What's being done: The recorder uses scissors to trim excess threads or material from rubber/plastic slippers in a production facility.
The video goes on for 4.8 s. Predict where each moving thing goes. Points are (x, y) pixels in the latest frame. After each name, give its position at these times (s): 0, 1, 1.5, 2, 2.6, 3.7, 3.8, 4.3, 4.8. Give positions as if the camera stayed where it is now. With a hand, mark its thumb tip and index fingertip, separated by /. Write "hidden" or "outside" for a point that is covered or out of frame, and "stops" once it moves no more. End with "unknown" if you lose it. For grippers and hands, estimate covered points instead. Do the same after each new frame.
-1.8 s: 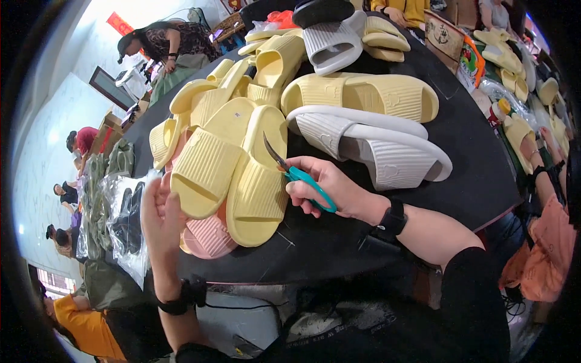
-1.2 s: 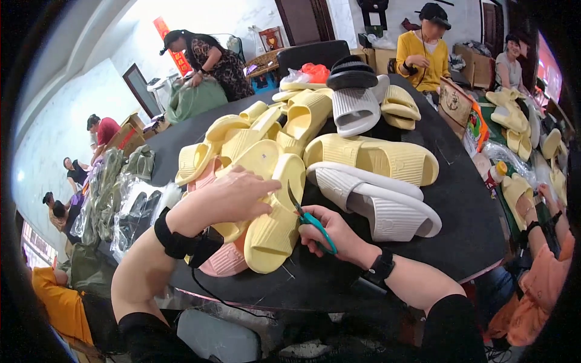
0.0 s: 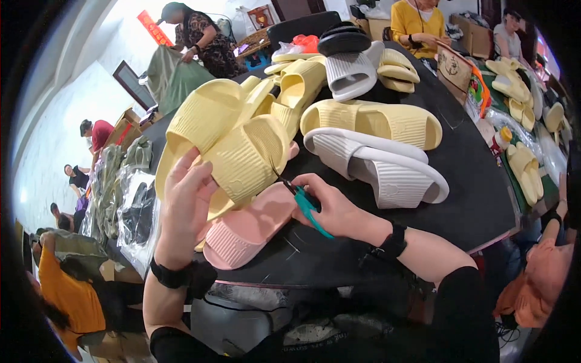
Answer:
teal-handled scissors: (300, 197) (317, 174) (334, 148) (368, 129) (435, 110) (382, 160) (384, 157) (372, 167) (365, 183)
yellow slipper: (245, 165) (267, 196) (263, 203) (263, 200) (224, 200) (230, 212) (228, 212) (228, 211) (238, 209)
yellow slipper: (198, 129) (250, 142) (254, 141) (269, 125) (334, 150) (290, 189) (283, 189) (275, 194) (281, 199)
left hand: (206, 163)/(207, 143) (252, 199)/(252, 171) (245, 190)/(245, 166) (254, 198)/(257, 159) (256, 235)/(274, 217) (213, 230)/(207, 200) (212, 230)/(207, 199) (215, 231)/(205, 198) (217, 232)/(200, 198)
right hand: (295, 213)/(294, 184) (310, 182)/(314, 158) (319, 162)/(327, 142) (349, 134)/(356, 117) (422, 117)/(423, 95) (370, 170)/(372, 149) (370, 173)/(373, 150) (357, 181)/(362, 160) (344, 200)/(349, 176)

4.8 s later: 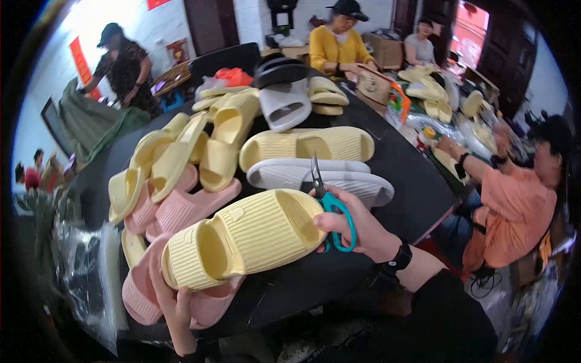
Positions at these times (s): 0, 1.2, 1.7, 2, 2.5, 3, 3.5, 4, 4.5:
teal-handled scissors: (328, 201) (427, 193) (390, 209) (298, 244) (265, 240) (258, 243) (251, 245) (253, 247) (258, 227)
yellow slipper: (198, 256) (403, 145) (409, 159) stops
yellow slipper: (265, 231) (375, 121) (399, 134) stops
pink slipper: hidden (157, 274) (166, 248) (180, 240) (185, 244) stops
left hand: (186, 286)/(154, 251) (163, 317)/(138, 309) (180, 304)/(159, 292) (188, 301)/(168, 286) (195, 303)/(187, 298) (198, 304)/(189, 299) (197, 304)/(189, 299) (198, 304)/(188, 299) (167, 345)/(157, 338)
right hand: (315, 220)/(308, 198) (429, 176)/(426, 181) (386, 200)/(381, 182) (296, 264)/(285, 234) (272, 240)/(259, 228) (260, 246)/(255, 234) (254, 253)/(246, 239) (256, 255)/(247, 240) (257, 238)/(251, 221)

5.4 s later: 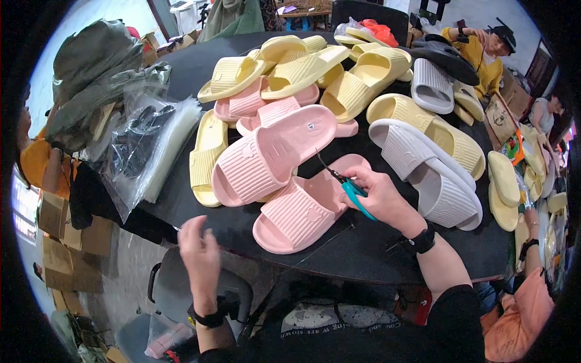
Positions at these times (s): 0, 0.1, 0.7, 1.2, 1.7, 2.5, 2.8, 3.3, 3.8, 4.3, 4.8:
teal-handled scissors: (347, 185) (346, 186) (343, 186) (338, 202) (365, 197) (360, 225) (366, 203) (408, 173) (379, 171) (382, 167) (355, 208)
pink slipper: (272, 154) (272, 154) (272, 154) (277, 164) (244, 148) (302, 145) (311, 146) (261, 156) (254, 167) (273, 172) (312, 173)
pink slipper: (307, 205) (307, 205) (307, 205) (307, 205) (307, 205) (336, 244) (345, 227) (338, 139) (324, 142) (335, 137) (353, 136)
left hand: (206, 233)/(202, 218) (237, 229)/(233, 217) (266, 229)/(264, 214) (225, 201)/(225, 194) (172, 148)/(185, 157) (263, 88)/(272, 91) (274, 102)/(285, 107) (212, 178)/(224, 168) (211, 197)/(222, 183) (231, 205)/(238, 193) (304, 224)/(288, 204)
right hand: (342, 198)/(344, 177) (340, 199)/(341, 178) (341, 196)/(341, 172) (338, 207)/(335, 186) (369, 208)/(360, 183) (368, 232)/(347, 212) (375, 210)/(356, 187) (398, 187)/(405, 147) (373, 185)/(378, 161) (378, 177)/(384, 155) (365, 225)/(361, 188)

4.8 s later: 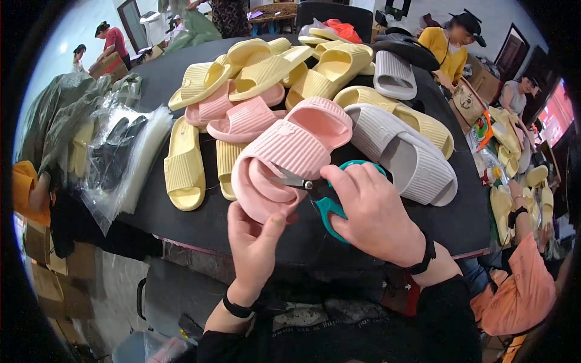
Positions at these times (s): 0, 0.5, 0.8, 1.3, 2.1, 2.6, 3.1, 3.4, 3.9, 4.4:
teal-handled scissors: (325, 191) (354, 188) (395, 167) (452, 140) (408, 146) (378, 161) (384, 164) (374, 166) (346, 206) (344, 213)
pink slipper: (281, 163) (269, 176) (259, 145) (396, 99) (432, 101) stops
pink slipper: (318, 127) (317, 145) (337, 108) (442, 101) (452, 120) stops
pink slipper: (218, 106) (218, 106) (218, 106) (218, 106) (218, 106) (228, 101) (291, 119) (292, 161) (282, 171) (286, 167)
pink slipper: (252, 121) (252, 121) (252, 121) (252, 121) (252, 121) (259, 125) (317, 143) (334, 181) (334, 175) (334, 175)
left hand: (277, 212)/(261, 196) (245, 212)/(239, 193) (205, 189)/(207, 156) (381, 109)/(380, 112) (274, 82)/(273, 81) (208, 118)/(207, 119) (279, 135)/(277, 142) (301, 225)/(304, 225) (264, 198)/(269, 197) (270, 197)/(274, 195)
right hand: (338, 208)/(328, 171) (346, 202)/(352, 169) (391, 186)/(380, 158) (449, 146)/(436, 124) (403, 152)/(397, 137) (374, 170)/(366, 156) (379, 177)/(369, 156) (372, 178)/(362, 158) (356, 211)/(348, 188) (357, 219)/(350, 200)

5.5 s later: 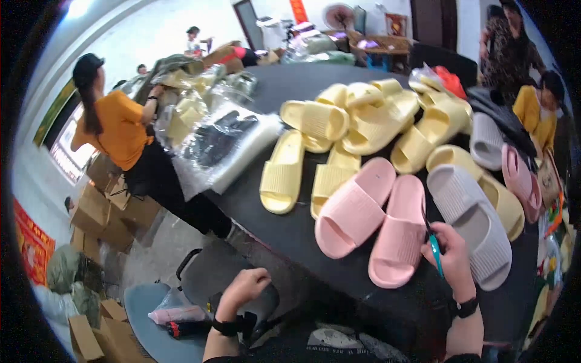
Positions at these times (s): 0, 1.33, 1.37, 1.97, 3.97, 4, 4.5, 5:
teal-handled scissors: (433, 241) (409, 220) (409, 221) (420, 231) (431, 232) (428, 231) (433, 222) (432, 225)
pink slipper: (354, 208) (354, 208) (354, 208) (354, 208) (354, 208) (354, 208) (358, 200) (351, 223)
left hand: (269, 279)/(268, 278) (276, 213)/(277, 211) (276, 213)/(277, 212) (278, 220)/(277, 216) (282, 225)/(285, 222) (279, 225)/(282, 223) (374, 220)/(387, 192) (388, 231)/(390, 217)
right hand: (424, 249)/(431, 230) (405, 222)/(409, 210) (405, 223)/(408, 210) (415, 234)/(417, 219) (423, 241)/(426, 225) (420, 241)/(423, 225) (427, 230)/(426, 218) (425, 234)/(425, 216)

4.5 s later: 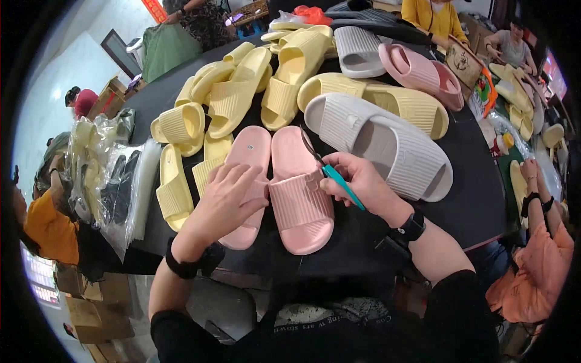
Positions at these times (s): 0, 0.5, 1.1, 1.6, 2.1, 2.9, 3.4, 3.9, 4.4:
teal-handled scissors: (329, 171) (328, 174) (327, 178) (320, 188) (321, 189) (325, 182) (340, 161) (384, 138) (387, 133)
pink slipper: (245, 186) (250, 210) (184, 211) (250, 180) (264, 181) (284, 208) (278, 228) (268, 220) (217, 208)
pink slipper: (300, 191) (305, 187) (169, 143) (212, 147) (227, 145) (252, 155) (260, 159) (268, 149) (298, 173)
left hand: (262, 200)/(259, 167) (282, 204)/(281, 187) (151, 180)/(153, 171) (200, 189)/(206, 163) (223, 201)/(214, 168) (260, 225)/(248, 187) (256, 219)/(254, 191) (254, 217)/(258, 176) (233, 233)/(244, 211)
right hand: (323, 183)/(321, 168) (321, 188)/(318, 167) (322, 194)/(317, 175) (315, 206)/(313, 177) (320, 200)/(317, 180) (321, 189)/(321, 167) (327, 175)/(335, 147) (368, 146)/(378, 120) (373, 144)/(378, 116)

